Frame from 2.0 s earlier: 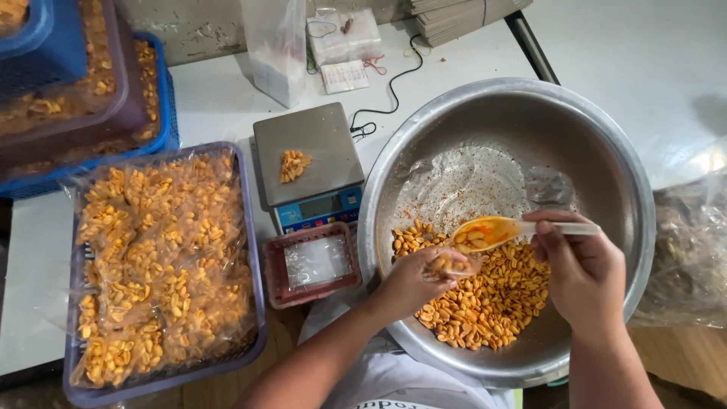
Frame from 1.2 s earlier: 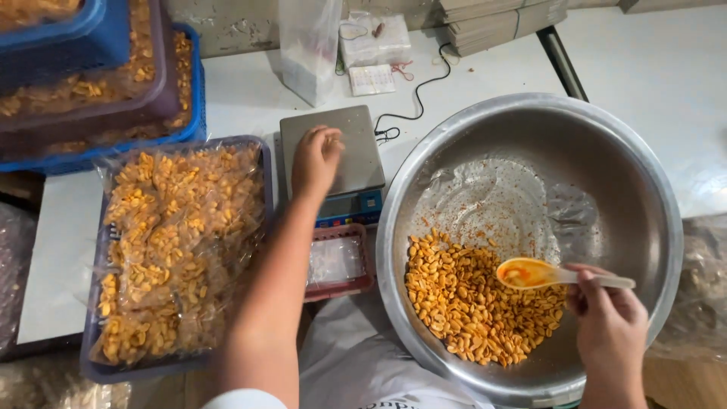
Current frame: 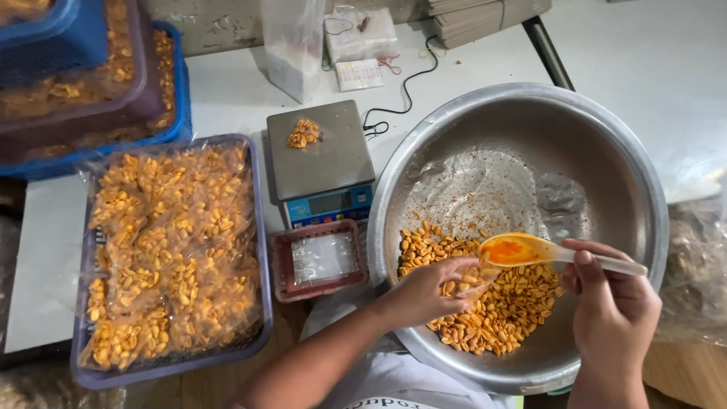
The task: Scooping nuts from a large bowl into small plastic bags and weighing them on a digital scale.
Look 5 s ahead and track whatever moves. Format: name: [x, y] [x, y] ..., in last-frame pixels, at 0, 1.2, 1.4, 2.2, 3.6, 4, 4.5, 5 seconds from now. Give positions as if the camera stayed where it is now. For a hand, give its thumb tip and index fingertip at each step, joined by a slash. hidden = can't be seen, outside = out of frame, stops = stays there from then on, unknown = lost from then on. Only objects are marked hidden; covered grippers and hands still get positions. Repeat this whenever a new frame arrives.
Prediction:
plastic spoon: [551, 253] [505, 284] [507, 283] [484, 272] [582, 273] [562, 260] [570, 272] [466, 293]
small plastic bag of nuts: [463, 284] [296, 153] [296, 153] [296, 153] [296, 153] [259, 174] hidden hidden
small plastic bag of nuts: [303, 134] [173, 245] [164, 257] hidden hidden hidden hidden hidden
small plastic bag of nuts: hidden hidden hidden hidden [327, 182] [301, 174] stops
left hand: [466, 308]/[477, 261] [188, 244]/[195, 233] [210, 266]/[160, 245] [319, 258]/[333, 239] [334, 174]/[323, 152] [234, 169]/[203, 149] [210, 208]/[167, 184] [334, 271]/[330, 250]
right hand: [582, 251]/[570, 245] [522, 275]/[516, 277] [528, 278]/[519, 277] [505, 268]/[494, 269] [606, 277]/[601, 272] [584, 273]/[592, 277] [576, 276]/[567, 270] [490, 287]/[477, 287]

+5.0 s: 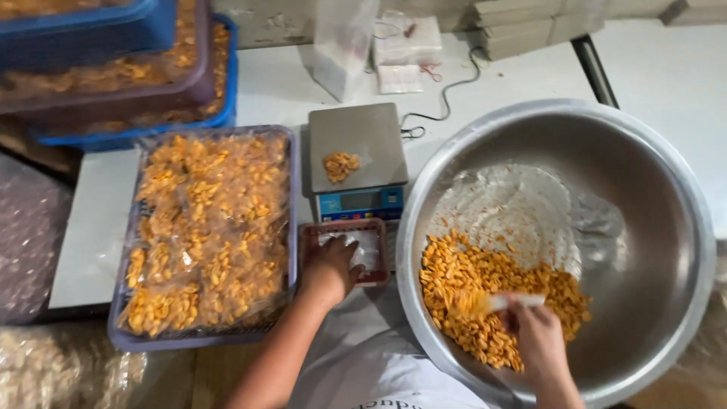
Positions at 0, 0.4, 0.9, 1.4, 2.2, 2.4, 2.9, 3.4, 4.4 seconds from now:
plastic spoon: [491, 302] [487, 296] [566, 261] [562, 300] [538, 288] [577, 278] [591, 271] [579, 284] [603, 278]
small plastic bag of nuts: [340, 166] [340, 166] [340, 166] [340, 166] [441, 229] [476, 300] [488, 293] [440, 245] [349, 153]
small plastic bag of nuts: hidden [361, 222] [481, 280] [403, 154] [352, 133] [352, 133] [352, 133] [352, 133] [497, 286]
left hand: [360, 265]/[357, 245] [359, 224]/[371, 225] [477, 295]/[485, 282] [404, 155]/[412, 157] [452, 254]/[459, 235] [480, 325]/[498, 277] [498, 312]/[511, 287] [374, 155]/[352, 123] [501, 300]/[517, 275]
right hand: [516, 298]/[503, 297] [499, 295]/[486, 294] [601, 286]/[580, 277] [579, 317]/[572, 300] [563, 288]/[550, 285] [606, 281]/[592, 274] [625, 267]/[614, 262] [607, 284]/[596, 279] [633, 292]/[629, 280]

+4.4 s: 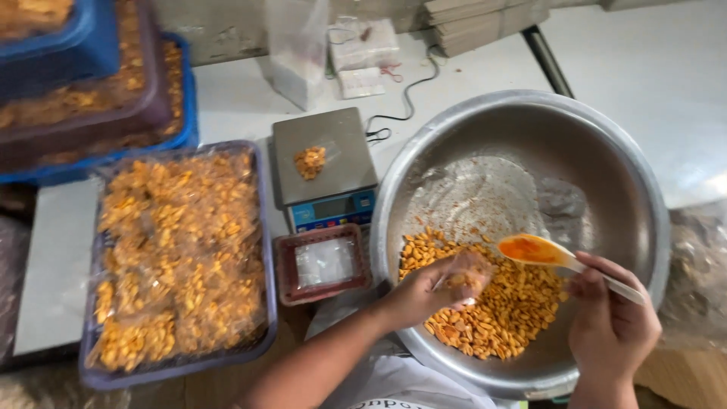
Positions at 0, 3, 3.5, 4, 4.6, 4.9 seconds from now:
plastic spoon: [565, 259] hidden [489, 316] [483, 267] [490, 252] [542, 241]
small plastic bag of nuts: [310, 161] [118, 185] hidden hidden hidden hidden
small plastic bag of nuts: [466, 278] [315, 165] stops
left hand: [471, 291]/[485, 265] [153, 186]/[118, 191] [311, 248]/[308, 244] [323, 256]/[340, 239] [449, 289]/[453, 270] [436, 248]/[452, 244]

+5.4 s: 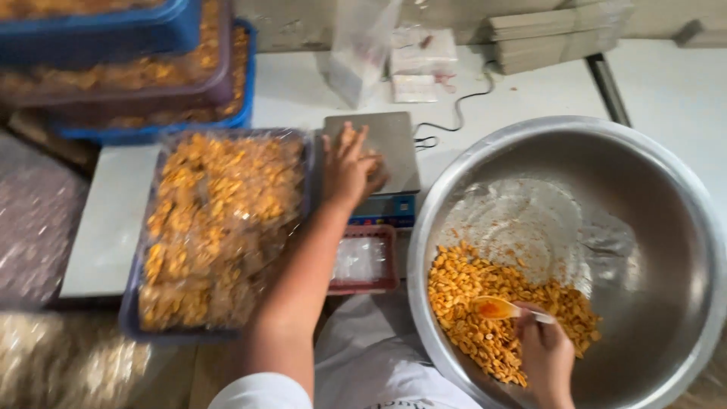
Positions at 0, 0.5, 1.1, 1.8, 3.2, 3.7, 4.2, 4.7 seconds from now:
plastic spoon: [511, 310] [501, 300] [527, 288] [517, 291] [537, 286] [543, 289] [548, 296] [550, 304]
small plastic bag of nuts: [298, 189] [215, 223] hidden hidden hidden hidden hidden hidden
small plastic bag of nuts: [375, 176] [342, 141] stops
small plastic bag of nuts: hidden hidden hidden hidden [487, 325] [496, 331] [494, 352] [353, 196]
left hand: [385, 166]/[381, 160] [224, 227]/[228, 218] [357, 263]/[358, 244] [234, 247]/[214, 235] [492, 307]/[499, 299] [497, 305]/[497, 316] [500, 327]/[504, 335] [345, 182]/[352, 179]
right hand: [530, 316]/[517, 309] [516, 296]/[508, 299] [548, 292]/[541, 285] [530, 304]/[524, 288] [563, 291]/[550, 283] [570, 292]/[555, 286] [580, 301]/[568, 293] unknown

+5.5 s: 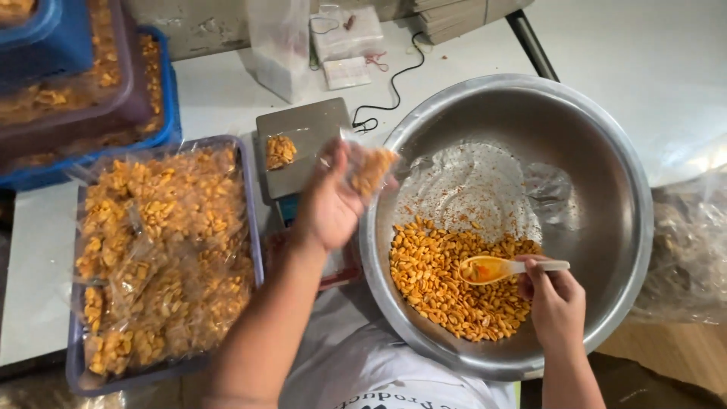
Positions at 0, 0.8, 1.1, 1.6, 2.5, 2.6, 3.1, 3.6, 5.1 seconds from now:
plastic spoon: [509, 268] [482, 266] [476, 268] [498, 253] [538, 259] [531, 260] [455, 265] [528, 246] [494, 250]
small plastic bag of nuts: [370, 170] [431, 256] [369, 217] [289, 166] [289, 166] [289, 166] [340, 145] [445, 272] hidden
small plastic bag of nuts: [279, 151] [279, 151] [279, 151] [358, 166] [330, 178] [327, 176] [316, 168] [305, 159] [57, 278]
left hand: [355, 163]/[359, 166] [421, 249]/[432, 250] [311, 177]/[307, 165] [332, 154]/[346, 142] [342, 177]/[351, 169] [331, 166]/[325, 154] [329, 136]/[316, 114] [447, 299]/[459, 256] [79, 284]/[83, 282]
right hand: [530, 261]/[517, 261] [499, 269]/[493, 262] [496, 271]/[484, 266] [520, 252]/[507, 248] [562, 262]/[557, 253] [554, 264]/[549, 255] [471, 264]/[460, 261] [552, 251]/[545, 241] [514, 247]/[505, 242]

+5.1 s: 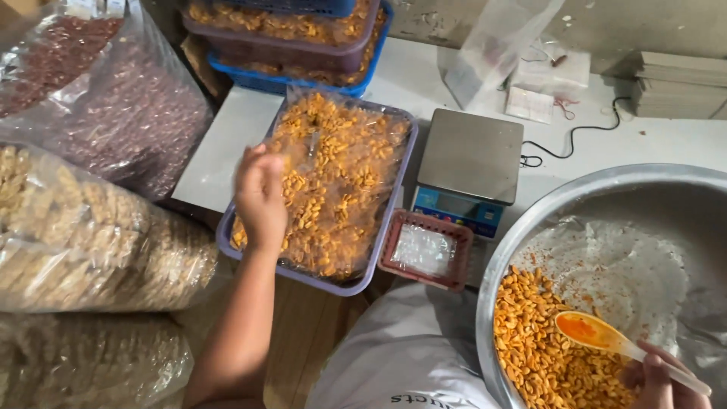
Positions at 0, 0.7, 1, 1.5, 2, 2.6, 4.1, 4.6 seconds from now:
plastic spoon: [622, 344] [603, 343] [566, 304] [574, 345] [679, 336] [564, 374] [637, 344] [690, 343]
small plastic bag of nuts: hidden hidden hidden [447, 248] [580, 323] [494, 166] [472, 158] [472, 158]
small plastic bag of nuts: hidden hidden hidden hidden hidden hidden [541, 297] [563, 323]
left hand: [278, 169]/[280, 170] [396, 224]/[402, 212] [423, 259]/[432, 252] [444, 233]/[451, 238] [567, 337]/[565, 333] [487, 166]/[495, 165] [548, 312]/[549, 306] [569, 346]/[577, 329]
right hand: [653, 354]/[641, 343] [626, 348]/[616, 347] [581, 325]/[577, 315] [607, 353]/[581, 343] [718, 368]/[700, 349] [585, 389]/[568, 373] [681, 360]/[654, 351] [711, 396]/[695, 360]

